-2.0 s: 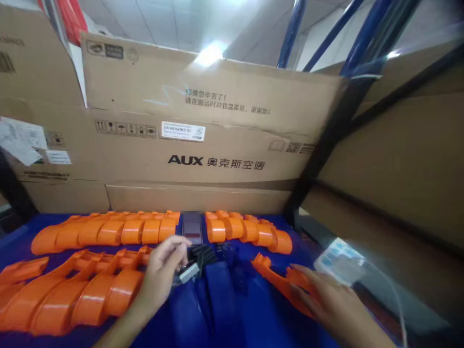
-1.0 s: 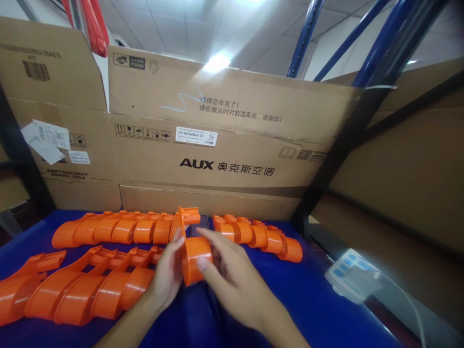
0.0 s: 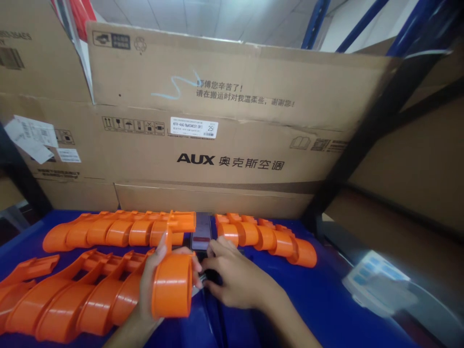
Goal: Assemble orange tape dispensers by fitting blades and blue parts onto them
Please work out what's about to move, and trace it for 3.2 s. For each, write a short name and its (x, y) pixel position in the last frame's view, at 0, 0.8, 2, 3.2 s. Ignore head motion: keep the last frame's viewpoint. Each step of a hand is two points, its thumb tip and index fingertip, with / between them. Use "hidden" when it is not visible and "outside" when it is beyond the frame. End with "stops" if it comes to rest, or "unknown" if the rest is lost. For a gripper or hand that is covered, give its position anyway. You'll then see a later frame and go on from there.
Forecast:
orange tape dispenser body: (173, 274) (190, 296) (196, 293) (198, 298)
serrated metal blade: hidden (229, 240) (226, 232) (217, 232)
left hand: (167, 240)/(191, 256) (187, 254)/(186, 226) (195, 245)/(198, 236) (192, 246)/(192, 231)
right hand: (210, 280)/(205, 277) (234, 234)/(235, 237) (235, 233)/(231, 237) (234, 243)/(229, 234)

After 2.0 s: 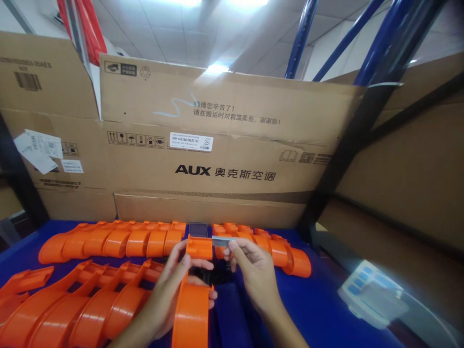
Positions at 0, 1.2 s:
right hand: (229, 240)/(226, 244) (229, 251)/(224, 242)

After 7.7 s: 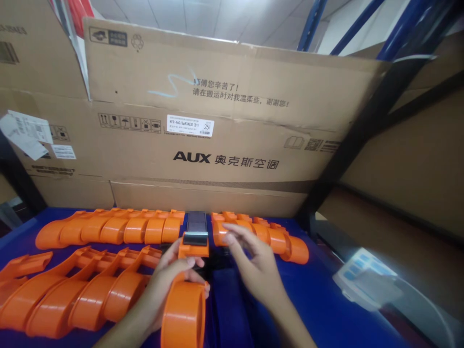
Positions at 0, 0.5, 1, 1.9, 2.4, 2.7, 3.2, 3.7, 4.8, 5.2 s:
orange tape dispenser body: (184, 304) (186, 309) (186, 310) (188, 309) (188, 309) (190, 306) (190, 303) (191, 304) (187, 308) (191, 313)
small blue end cap: hidden hidden hidden (223, 251) (216, 249) (218, 252) (218, 248) (210, 250) (211, 260) (208, 262)
left hand: (198, 254)/(195, 248) (200, 258)/(196, 248) (201, 258)/(196, 245) (199, 253)/(194, 247) (198, 251)/(193, 247) (198, 251)/(193, 246) (197, 250)/(193, 246) (198, 250)/(194, 246) (203, 259)/(198, 236) (210, 271)/(212, 244)
right hand: (229, 237)/(223, 229) (241, 267)/(236, 254) (234, 265)/(232, 257) (222, 251)/(221, 233) (216, 250)/(217, 248) (214, 257)/(205, 242) (223, 250)/(219, 246) (213, 255)/(212, 263) (219, 250)/(211, 237) (213, 253)/(211, 242)

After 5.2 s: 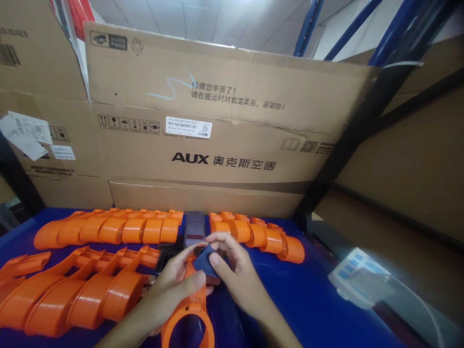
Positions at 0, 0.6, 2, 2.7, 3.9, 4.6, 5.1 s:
orange tape dispenser body: (188, 311) (175, 300) (184, 314) (186, 304) (203, 271) (196, 263) (194, 255)
small blue end cap: (205, 261) (177, 241) (192, 257) (180, 249) (189, 271) (187, 283) hidden
translucent blue cover: hidden hidden hidden (216, 260) (221, 259) (223, 264) (207, 273)
left hand: (207, 270)/(209, 244) (178, 238)/(195, 235) (191, 253)/(202, 246) (180, 244)/(200, 237) (193, 272)/(185, 232) (183, 288)/(183, 233) (192, 268)/(179, 248)
right hand: (210, 252)/(208, 242) (228, 277)/(225, 258) (233, 253)/(230, 258) (220, 247)/(212, 225) (216, 270)/(207, 247) (211, 291)/(217, 237) (200, 286)/(211, 249)

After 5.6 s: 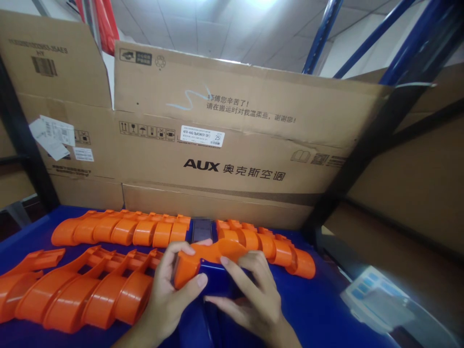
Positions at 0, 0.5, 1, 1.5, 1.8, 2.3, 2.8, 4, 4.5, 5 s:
orange tape dispenser body: (207, 261) (220, 313) (236, 289) (329, 322) (327, 325) (333, 329) stops
orange tape dispenser body: (228, 233) (228, 233) (228, 233) (228, 233) (228, 233) (228, 233) (232, 232) (179, 265) (179, 266) (188, 275)
black plastic insert: hidden (200, 319) (201, 234) hidden hidden hidden hidden hidden hidden hidden
translucent blue cover: (217, 279) (236, 307) (216, 260) hidden hidden hidden hidden hidden hidden hidden
left hand: (202, 273)/(190, 252) (216, 335)/(217, 275) (197, 255)/(202, 258) (205, 260)/(209, 258) (205, 261)/(208, 260) (206, 260)/(208, 259) (202, 255)/(205, 252) (174, 237)/(184, 241) (175, 237)/(183, 241) unknown
right hand: (211, 292)/(222, 257) (254, 303)/(220, 267) (248, 331)/(249, 284) (337, 323)/(340, 318) (337, 325)/(345, 312) (233, 252)/(226, 219) (229, 246)/(225, 219) (206, 287)/(205, 292) (208, 293)/(207, 297) (204, 285)/(207, 279)

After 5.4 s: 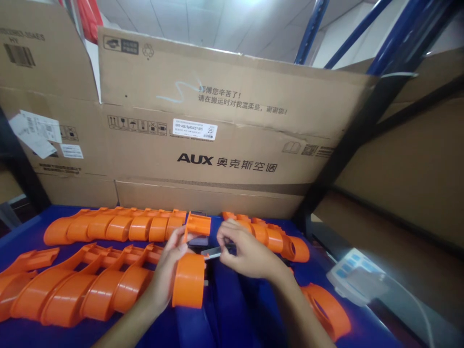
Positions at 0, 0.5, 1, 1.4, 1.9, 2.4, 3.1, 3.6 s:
orange tape dispenser body: (190, 271) (189, 257) (202, 281) (206, 281) (202, 279) (206, 282) (204, 279) (204, 282)
serrated metal blade: (212, 253) (210, 244) (227, 224) (227, 225) (226, 226) (222, 226) (217, 222) (210, 224)
left hand: (189, 241)/(190, 228) (180, 235)/(189, 237) (197, 254)/(197, 231) (196, 251)/(196, 229) (195, 244)/(202, 239) (198, 248)/(202, 232) (194, 244)/(191, 223) (197, 247)/(197, 226)
right hand: (226, 248)/(226, 250) (215, 243)/(213, 243) (233, 221)/(234, 213) (235, 225)/(234, 220) (232, 226)/(232, 222) (229, 228)/(229, 223) (232, 231)/(227, 223) (226, 234)/(219, 229)

